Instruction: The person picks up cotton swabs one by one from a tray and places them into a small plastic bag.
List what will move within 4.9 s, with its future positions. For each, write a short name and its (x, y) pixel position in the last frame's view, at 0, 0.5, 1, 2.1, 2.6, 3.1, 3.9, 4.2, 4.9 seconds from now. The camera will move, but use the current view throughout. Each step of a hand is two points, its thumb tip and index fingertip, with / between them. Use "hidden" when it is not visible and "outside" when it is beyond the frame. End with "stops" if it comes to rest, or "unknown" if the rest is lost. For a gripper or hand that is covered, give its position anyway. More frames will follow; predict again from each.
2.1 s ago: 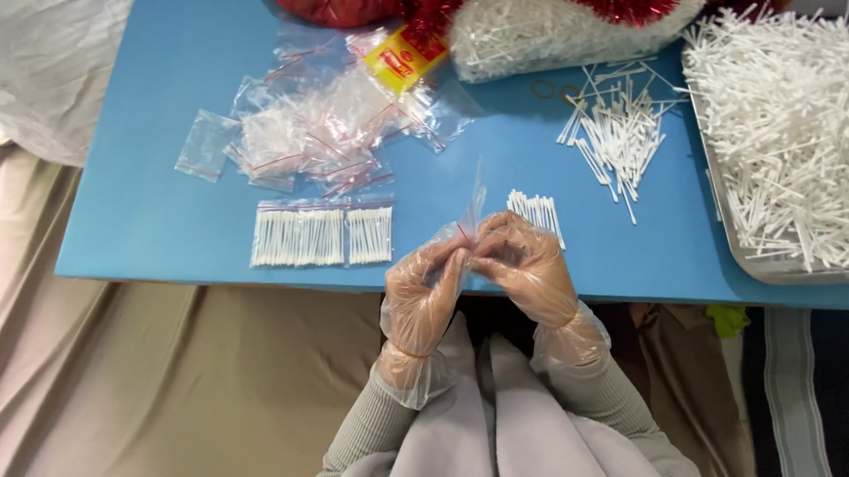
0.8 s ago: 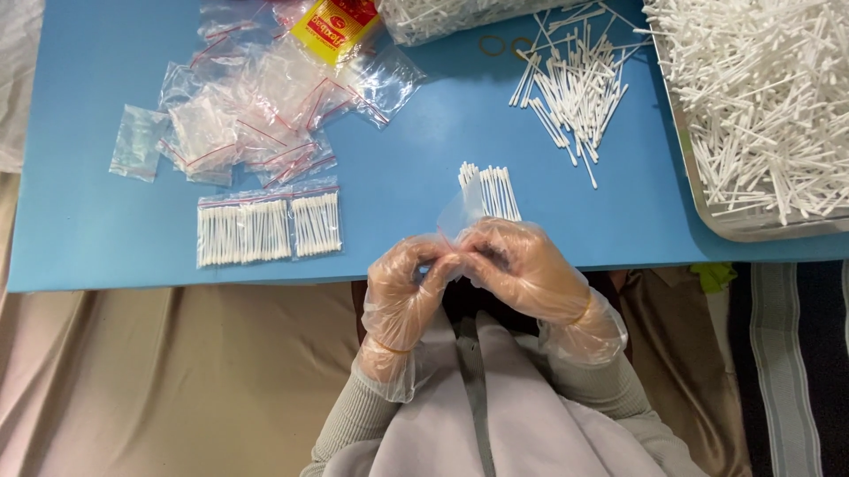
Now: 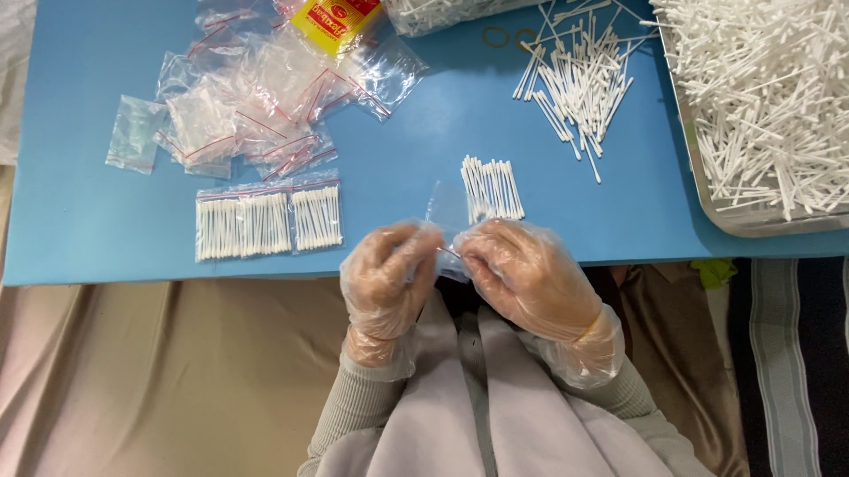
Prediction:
small clear zip bag: (447, 228) (425, 207) (429, 218) (440, 240) (448, 237) (439, 236) (440, 238) (465, 243) (446, 237)
white cotton swab: hidden hidden hidden hidden hidden (510, 189) (532, 190) (545, 228) hidden
left hand: (434, 246)/(442, 241) (414, 240)/(407, 216) (460, 248)/(454, 225) (484, 248)/(433, 195) (467, 239)/(458, 223) (474, 228)/(442, 217) (478, 235)/(447, 219) (504, 248)/(473, 218) (485, 239)/(449, 215)
right hand: (465, 258)/(462, 254) (437, 282)/(412, 276) (439, 255)/(442, 241) (450, 251)/(447, 244) (436, 272)/(425, 262) (500, 182)/(517, 185) (528, 190)/(530, 164) (556, 220)/(575, 193) (554, 176)/(558, 170)

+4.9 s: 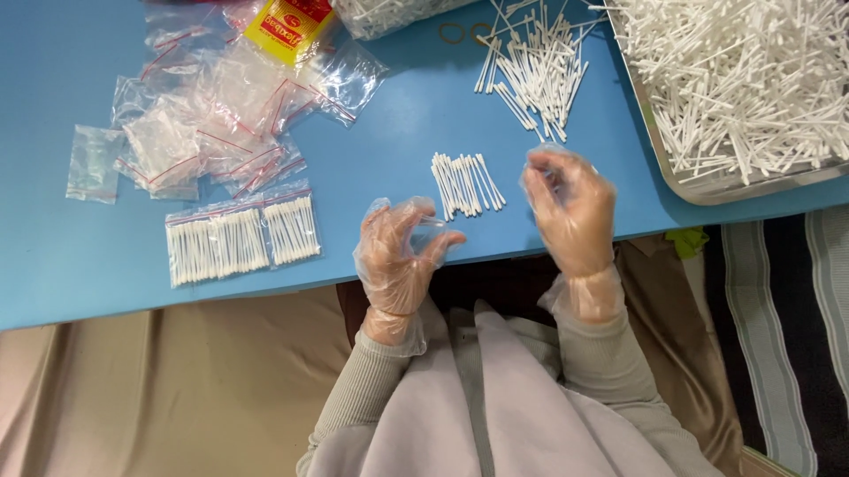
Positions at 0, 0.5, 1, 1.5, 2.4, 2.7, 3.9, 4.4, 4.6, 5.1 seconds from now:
small clear zip bag: (426, 236) (419, 231) (451, 229) (440, 229) (435, 238) (427, 232) (450, 233) (423, 229) (423, 227) (450, 234)
white cotton swab: (492, 179) (495, 178) (520, 208) hidden hidden hidden hidden hidden hidden hidden
white cotton swab: hidden hidden (489, 176) (489, 176) (489, 176) (489, 176) (473, 222) hidden hidden hidden
white cotton swab: hidden hidden hidden hidden hidden hidden (495, 170) (495, 170) (495, 169) (530, 198)
left hand: (464, 234)/(427, 214) (455, 230)/(422, 211) (485, 232)/(458, 205) (476, 225)/(446, 200) (451, 223)/(437, 199) (458, 220)/(419, 198) (471, 217)/(450, 196) (451, 211)/(414, 192) (453, 213)/(416, 194) (474, 215)/(446, 193)
right hand: (525, 167)/(527, 160) (492, 170)/(499, 184) (523, 200)/(541, 175) (507, 180)/(500, 174) (457, 253)/(450, 251) (498, 165)/(500, 166) (479, 221)/(471, 225) (488, 166)/(497, 164) (497, 165)/(504, 168) (542, 176)/(552, 163)

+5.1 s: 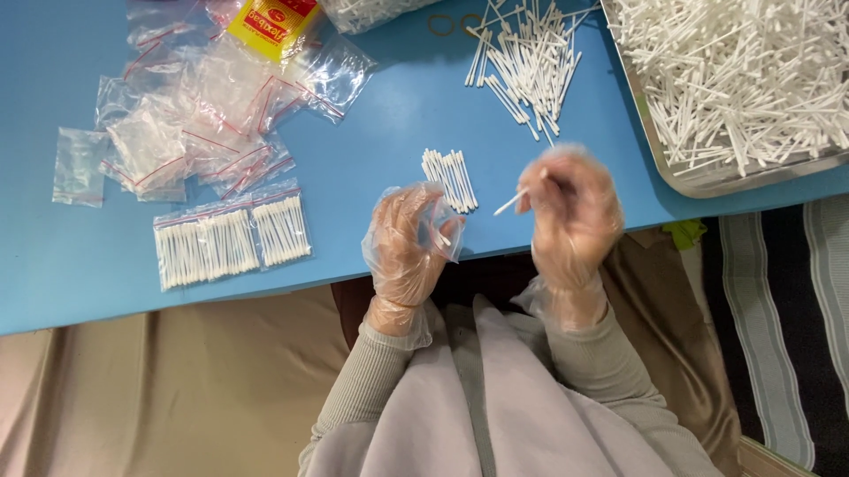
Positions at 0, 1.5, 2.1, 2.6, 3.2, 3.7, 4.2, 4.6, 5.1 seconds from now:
small clear zip bag: (442, 232) (414, 229) (420, 228) (430, 229) (434, 229) (398, 224) (411, 228) (441, 234) (409, 228)
white cotton swab: hidden (472, 172) (484, 171) (498, 192) (465, 223) hidden hidden hidden hidden
white cotton swab: hidden hidden (472, 179) (472, 179) (472, 179) (472, 179) (479, 168) (465, 227) hidden
left hand: (466, 212)/(436, 190) (436, 207)/(407, 192) (443, 207)/(413, 188) (447, 209)/(426, 189) (447, 207)/(426, 194) (418, 200)/(386, 189) (427, 206)/(399, 192) (456, 210)/(432, 196) (429, 206)/(401, 194)
right hand: (533, 172)/(542, 159) (472, 173)/(484, 182) (481, 165)/(488, 175) (503, 182)/(508, 167) (487, 222)/(485, 222) (465, 170)/(479, 165) (478, 163)/(478, 159) (469, 221)/(475, 222) (459, 181)/(458, 174)

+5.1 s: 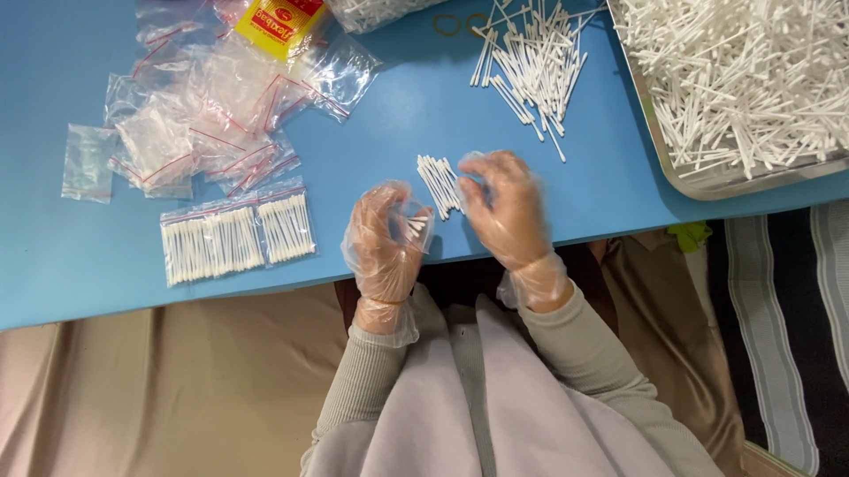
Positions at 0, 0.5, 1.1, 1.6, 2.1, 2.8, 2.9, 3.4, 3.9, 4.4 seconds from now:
small clear zip bag: (413, 225) (412, 221) (428, 223) (431, 222) (380, 214) (442, 226) (447, 228) (404, 220) (385, 217) (392, 220)
white cotton swab: hidden (466, 170) (486, 164) hidden hidden hidden hidden hidden hidden hidden
white cotton swab: hidden hidden (470, 179) (470, 179) (470, 179) (488, 224) (475, 226) hidden hidden hidden
left hand: (432, 203)/(405, 191) (429, 200)/(400, 185) (441, 200)/(417, 186) (450, 203)/(429, 185) (400, 191)/(363, 176) (459, 202)/(434, 188) (466, 204)/(442, 191) (427, 201)/(394, 185) (404, 195)/(374, 185) (414, 197)/(377, 182)
right hand: (463, 179)/(461, 171) (467, 175)/(475, 181) (486, 170)/(475, 143) (440, 230)/(439, 224) (463, 169)/(478, 162) (503, 219)/(507, 213) (485, 222)/(484, 222) (465, 171)/(457, 173) (452, 183)/(469, 189) (465, 173)/(470, 177)

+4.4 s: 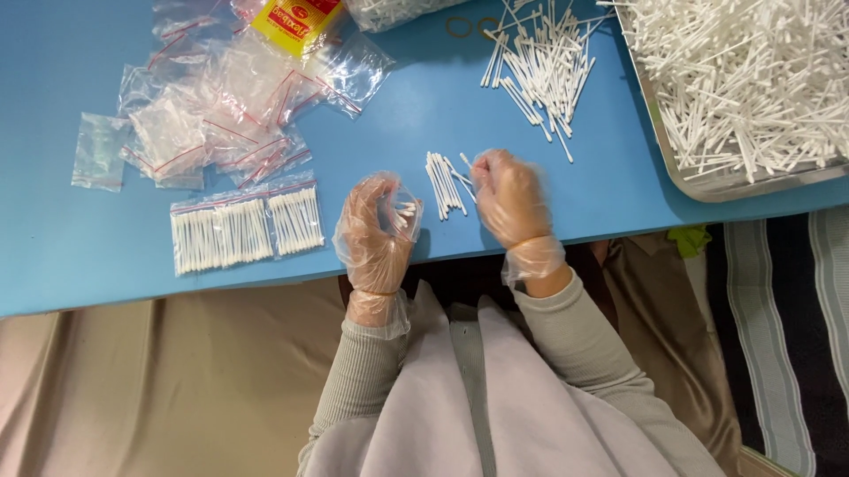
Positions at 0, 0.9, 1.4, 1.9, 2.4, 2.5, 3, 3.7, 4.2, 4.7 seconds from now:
small clear zip bag: (402, 215) (437, 217) (405, 211) (432, 215) (451, 220) (438, 218) (404, 212) (416, 215) (443, 219) (414, 212)
white cotton swab: (463, 179) (463, 179) (471, 176) (506, 187) (460, 208) hidden hidden hidden hidden hidden
white cotton swab: hidden hidden (462, 179) (462, 179) (462, 179) (462, 179) (460, 174) (483, 175) (450, 211) hidden
left hand: (424, 193)/(389, 177) (448, 202)/(431, 183) (425, 190)/(395, 179) (447, 197)/(425, 183) (468, 203)/(449, 186) (458, 203)/(432, 184) (425, 194)/(392, 181) (437, 197)/(407, 181) (447, 203)/(442, 171) (435, 194)/(402, 166)
right hand: (472, 172)/(477, 176) (487, 192)/(475, 182) (472, 172)/(483, 175) (506, 171)/(500, 148) (469, 215)/(465, 199) (485, 189)/(476, 174) (461, 166)/(473, 173) (475, 170)/(488, 134) (454, 207)/(447, 196) (437, 186)/(456, 171)

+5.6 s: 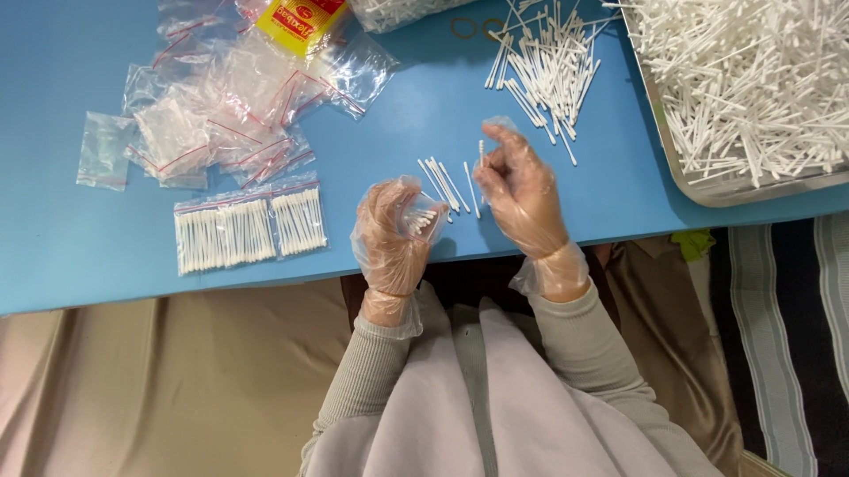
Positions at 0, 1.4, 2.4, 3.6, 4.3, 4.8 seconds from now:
small clear zip bag: (422, 221) (415, 225) (382, 220) (427, 218) (438, 215) (430, 211)
white cotton swab: (472, 189) (481, 169) hidden hidden hidden hidden
white cotton swab: hidden hidden hidden (465, 244) (480, 271) (493, 293)
left hand: (447, 201)/(416, 181) (442, 206)/(409, 190) (407, 200)/(374, 188) (448, 203)/(417, 191) (455, 195)/(437, 182) (445, 195)/(420, 179)
right hand: (477, 167)/(481, 134) (473, 156)/(478, 156) (438, 185)/(443, 189) (471, 161)/(473, 130) (450, 187)/(444, 183) (442, 175)/(459, 164)

